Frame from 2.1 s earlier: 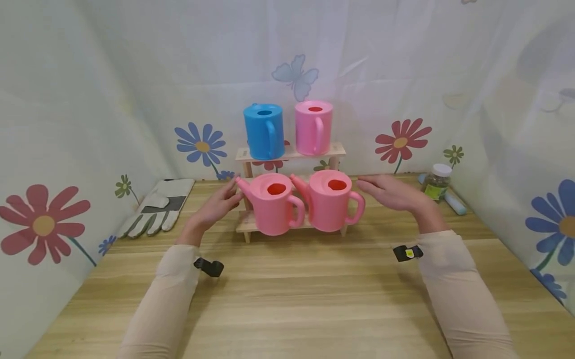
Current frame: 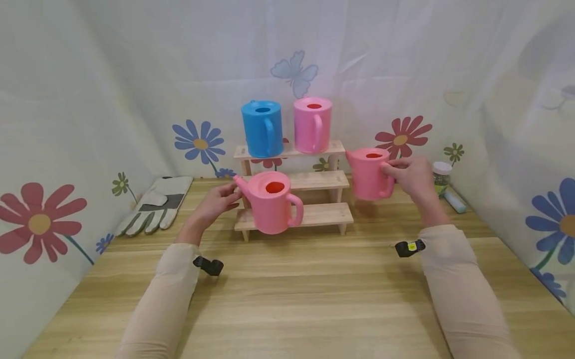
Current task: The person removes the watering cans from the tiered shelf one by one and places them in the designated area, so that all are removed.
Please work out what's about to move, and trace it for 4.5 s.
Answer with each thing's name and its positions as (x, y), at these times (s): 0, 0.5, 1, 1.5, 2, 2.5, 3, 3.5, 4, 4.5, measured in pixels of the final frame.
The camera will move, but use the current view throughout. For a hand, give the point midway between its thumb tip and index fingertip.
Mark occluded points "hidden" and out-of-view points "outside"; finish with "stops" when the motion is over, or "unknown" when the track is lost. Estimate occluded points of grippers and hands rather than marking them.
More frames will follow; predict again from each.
coral pink watering can: (369, 175) (359, 180) (353, 178) stops
coral pink watering can: (270, 203) (270, 203) (270, 203) (270, 203) (270, 203) (270, 202) (276, 202) (314, 185) (385, 162) (402, 168)
right hand: (376, 165) (360, 174) (353, 176) (364, 161) (297, 190) (282, 198) (289, 191) (333, 171) (404, 151) (412, 154)

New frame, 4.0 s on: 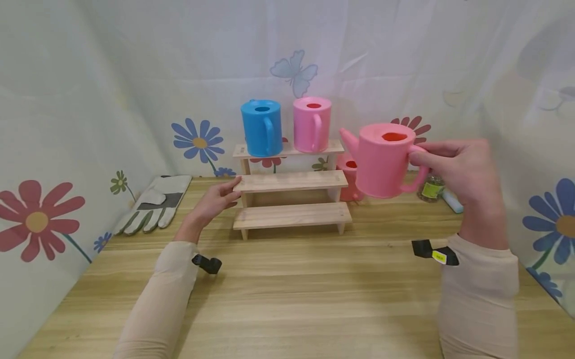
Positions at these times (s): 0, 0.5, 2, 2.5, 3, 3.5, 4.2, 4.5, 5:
coral pink watering can: (384, 162) (401, 167) (380, 180) (383, 171) stops
light pink watering can: (312, 125) (312, 125) (312, 125) (312, 125) (312, 125) (312, 125) (312, 126) (318, 127) (364, 162)
right hand: (403, 151) (410, 154) (384, 177) (384, 172) (352, 144) (310, 126) (317, 120) (327, 118) (377, 153)

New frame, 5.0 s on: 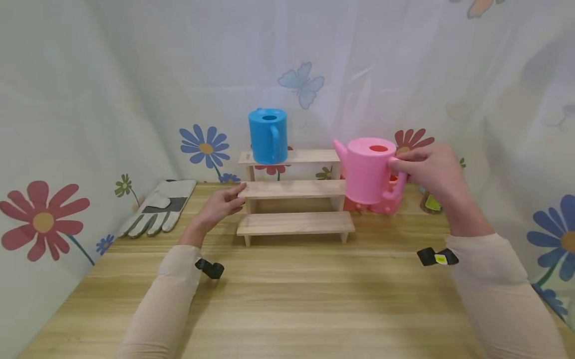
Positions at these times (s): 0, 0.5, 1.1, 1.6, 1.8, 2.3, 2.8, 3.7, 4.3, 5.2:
light pink watering can: (368, 172) (392, 206) (389, 222) (380, 223) (377, 222) (373, 220) (373, 219) (376, 214) stops
right hand: (382, 163) (403, 198) (395, 210) (384, 215) (383, 218) (380, 222) (379, 220) (378, 205) (319, 156) (268, 138)

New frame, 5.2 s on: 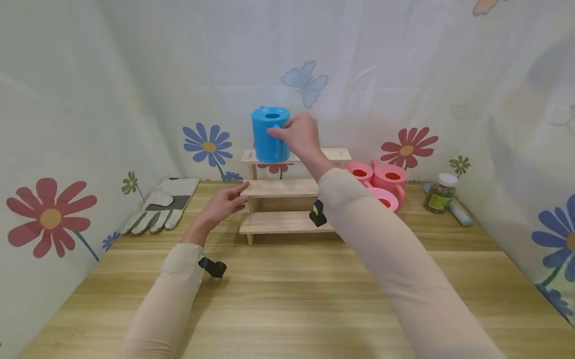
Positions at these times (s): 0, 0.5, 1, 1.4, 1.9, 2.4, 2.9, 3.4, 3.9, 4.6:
blue watering can: (271, 135) (269, 135) (274, 132) (295, 142) (347, 156) (397, 174) (428, 182) (429, 200) (420, 216) (417, 221)
right hand: (271, 136) (272, 131) (282, 127) (308, 135) (364, 147) (415, 167) (447, 179) (445, 199) (432, 212) (426, 225)

